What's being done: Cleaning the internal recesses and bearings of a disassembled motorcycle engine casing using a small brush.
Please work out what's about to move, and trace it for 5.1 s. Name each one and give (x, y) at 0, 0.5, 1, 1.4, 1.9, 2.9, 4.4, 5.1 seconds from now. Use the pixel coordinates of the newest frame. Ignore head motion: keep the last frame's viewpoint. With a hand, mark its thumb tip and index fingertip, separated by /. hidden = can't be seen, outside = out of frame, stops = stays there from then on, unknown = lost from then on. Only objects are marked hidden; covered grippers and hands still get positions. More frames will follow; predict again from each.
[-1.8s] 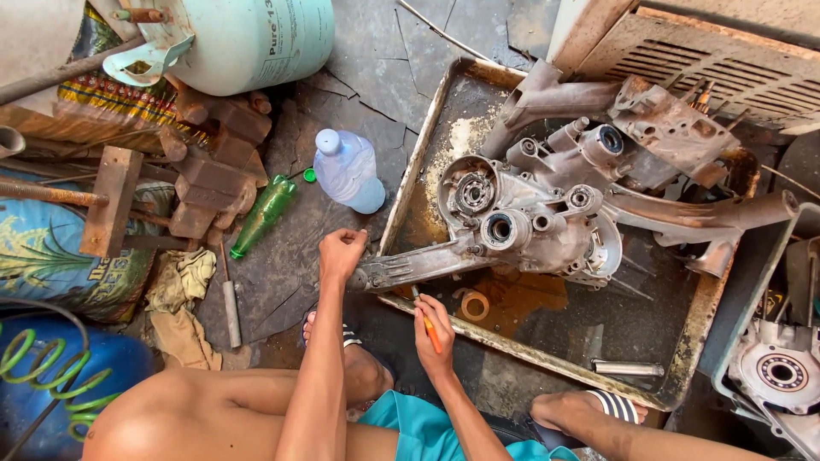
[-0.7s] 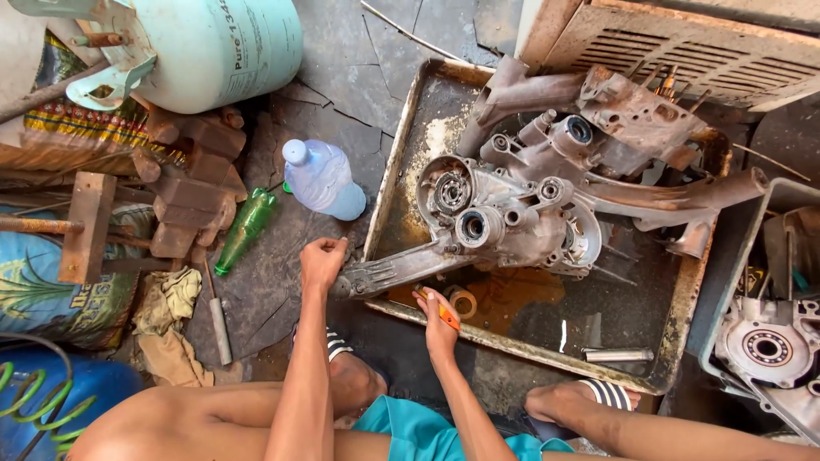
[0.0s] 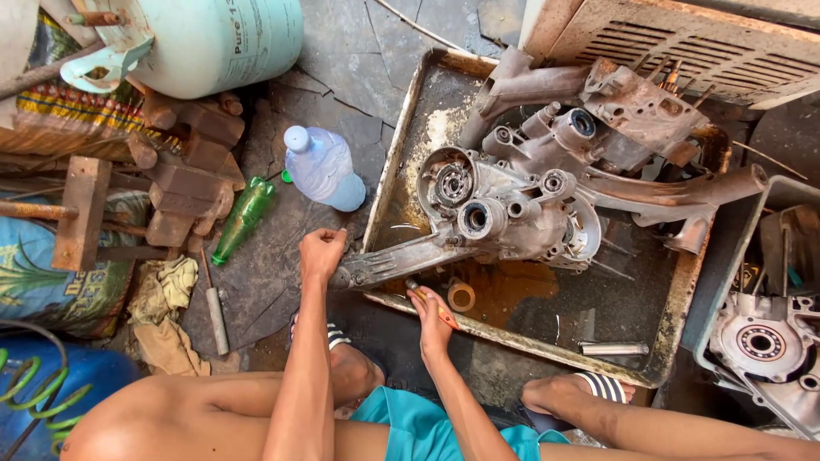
small orange-handled brush: (436, 307) (433, 309) (430, 309) (428, 314) (381, 337) (380, 339) (421, 291) (409, 262)
right hand: (426, 296)/(420, 288) (425, 296)/(419, 288) (421, 297)/(413, 292) (421, 302)/(413, 297) (371, 329)/(365, 318) (371, 329)/(365, 321) (416, 277)/(410, 272) (398, 253)/(388, 256)

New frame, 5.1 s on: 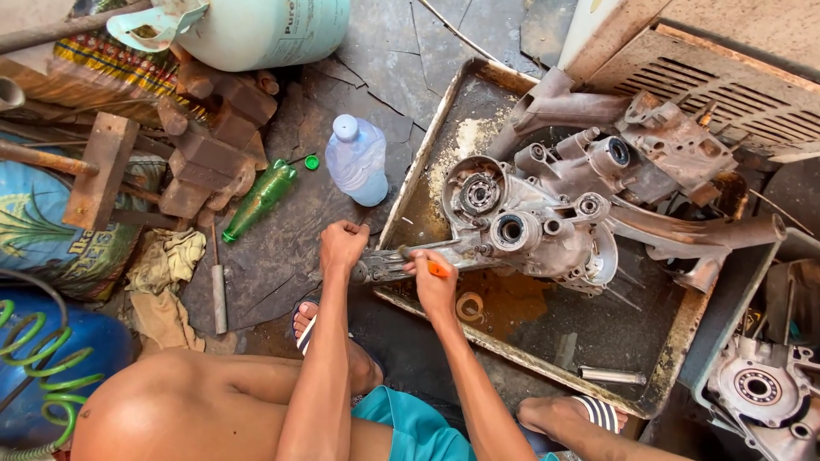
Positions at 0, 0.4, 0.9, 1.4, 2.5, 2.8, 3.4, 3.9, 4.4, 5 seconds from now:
small orange-handled brush: (428, 265) (426, 254) (453, 316) (447, 322) (452, 288) (457, 269) (437, 295) (532, 335) (489, 321) (496, 322)
right hand: (418, 255)/(407, 257) (416, 253)/(406, 256) (441, 313)/(450, 298) (444, 318)/(448, 343) (448, 276)/(445, 267) (454, 259)/(449, 256) (436, 288)/(423, 283) (536, 325)/(526, 320) (492, 319)/(477, 313) (497, 318)/(484, 313)

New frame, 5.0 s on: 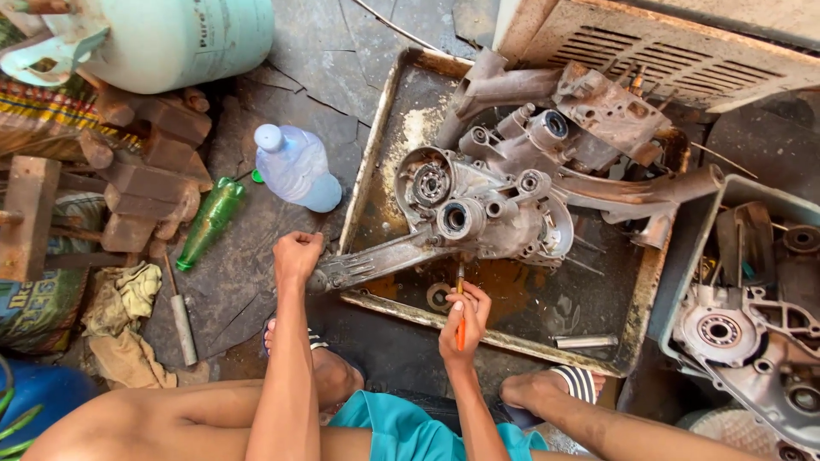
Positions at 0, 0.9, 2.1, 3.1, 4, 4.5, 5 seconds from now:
small orange-handled brush: (461, 307) (481, 321) (500, 324) (515, 298) (527, 294) (533, 313) (535, 313)
left hand: (319, 237)/(317, 244) (317, 237)/(314, 244) (312, 236)/(311, 243) (301, 236)/(306, 244) (301, 237)/(302, 244) (299, 238)/(300, 244) (278, 230)/(289, 240)
right hand: (461, 304)/(448, 300) (485, 309)/(470, 303) (506, 317)/(485, 313) (525, 301)/(499, 297) (545, 307)/(517, 306) (553, 321)/(527, 318) (550, 313)/(537, 305)

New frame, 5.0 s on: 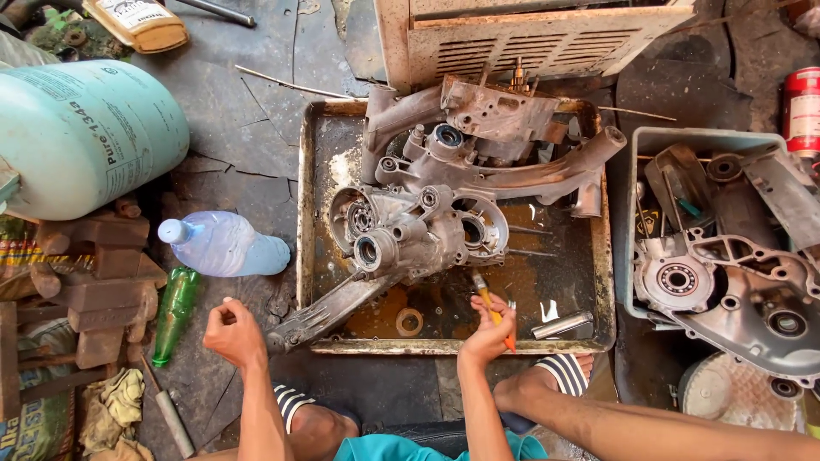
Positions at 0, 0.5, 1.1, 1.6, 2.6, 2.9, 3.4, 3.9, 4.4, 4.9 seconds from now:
small orange-handled brush: (492, 311) (468, 260) (469, 254) (461, 263) (487, 270) (530, 314) (506, 286) (502, 254) (501, 249) (496, 253)
left hand: (224, 303)/(239, 309) (228, 299)/(237, 309) (243, 297)/(251, 310) (258, 296)/(262, 316) (264, 309)/(273, 321) (267, 305)/(273, 320) (267, 314)/(278, 324) (325, 268)/(323, 257) (410, 232)/(417, 238) (410, 233)/(415, 237)
right hand: (505, 307)/(491, 303) (487, 247)/(458, 265) (486, 243)/(458, 259) (478, 248)/(451, 265) (518, 263)/(485, 275) (541, 298)/(518, 301) (532, 284)/(502, 283) (521, 238)/(497, 256) (522, 231)/(499, 251) (510, 239)/(484, 260)

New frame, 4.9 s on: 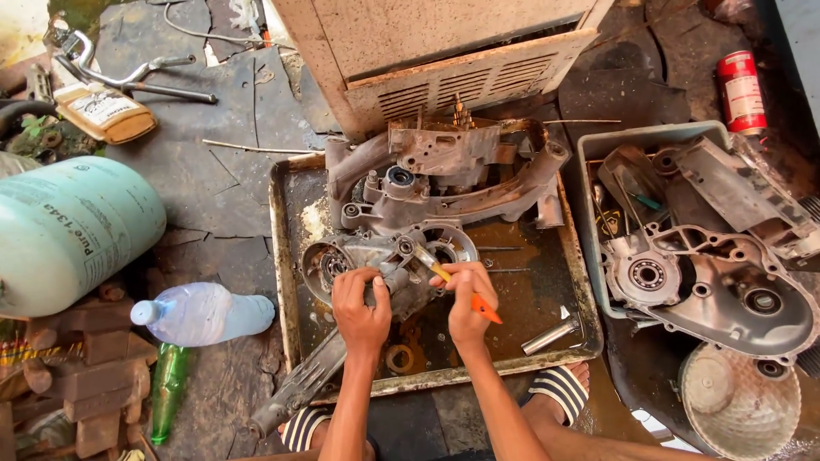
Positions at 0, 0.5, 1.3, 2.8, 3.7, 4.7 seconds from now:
small orange-handled brush: (455, 283) (439, 278) (398, 241) (428, 334) (491, 342) (468, 309)
left hand: (373, 276)/(380, 279) (377, 278)/(381, 281) (347, 299)/(354, 266) (330, 311)/(350, 272) (336, 271)/(343, 267) (343, 271)/(352, 275)
right hand: (465, 268)/(446, 291) (433, 261)/(429, 286) (378, 230)/(383, 256) (435, 320)/(426, 346) (496, 327)/(481, 325) (495, 301)/(473, 318)

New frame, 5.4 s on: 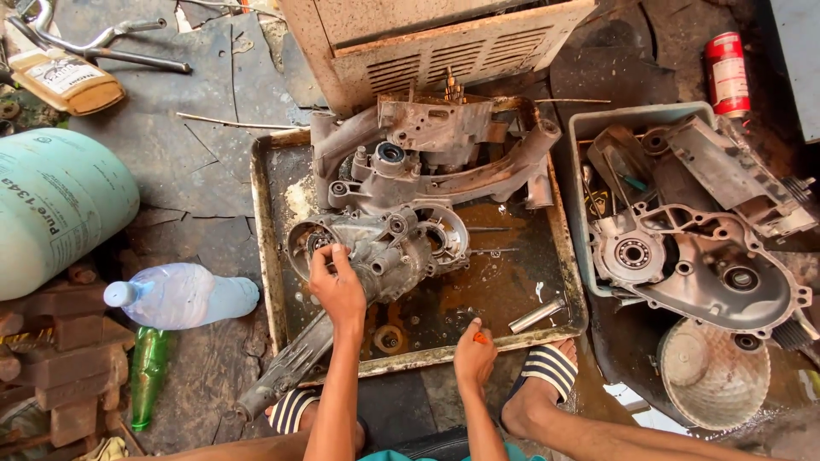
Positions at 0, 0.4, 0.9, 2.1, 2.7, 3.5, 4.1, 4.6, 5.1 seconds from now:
small orange-handled brush: (479, 337) (462, 315) (445, 319) (460, 292) (455, 285) (468, 299) (461, 309) (448, 322) (423, 330)
right hand: (480, 320)/(469, 331) (470, 314)/(452, 305) (447, 312)/(432, 304) (464, 281)/(447, 274) (461, 274)/(441, 271) (482, 295)/(461, 288) (472, 306)/(454, 300) (456, 314)/(438, 308) (426, 315)/(407, 314)

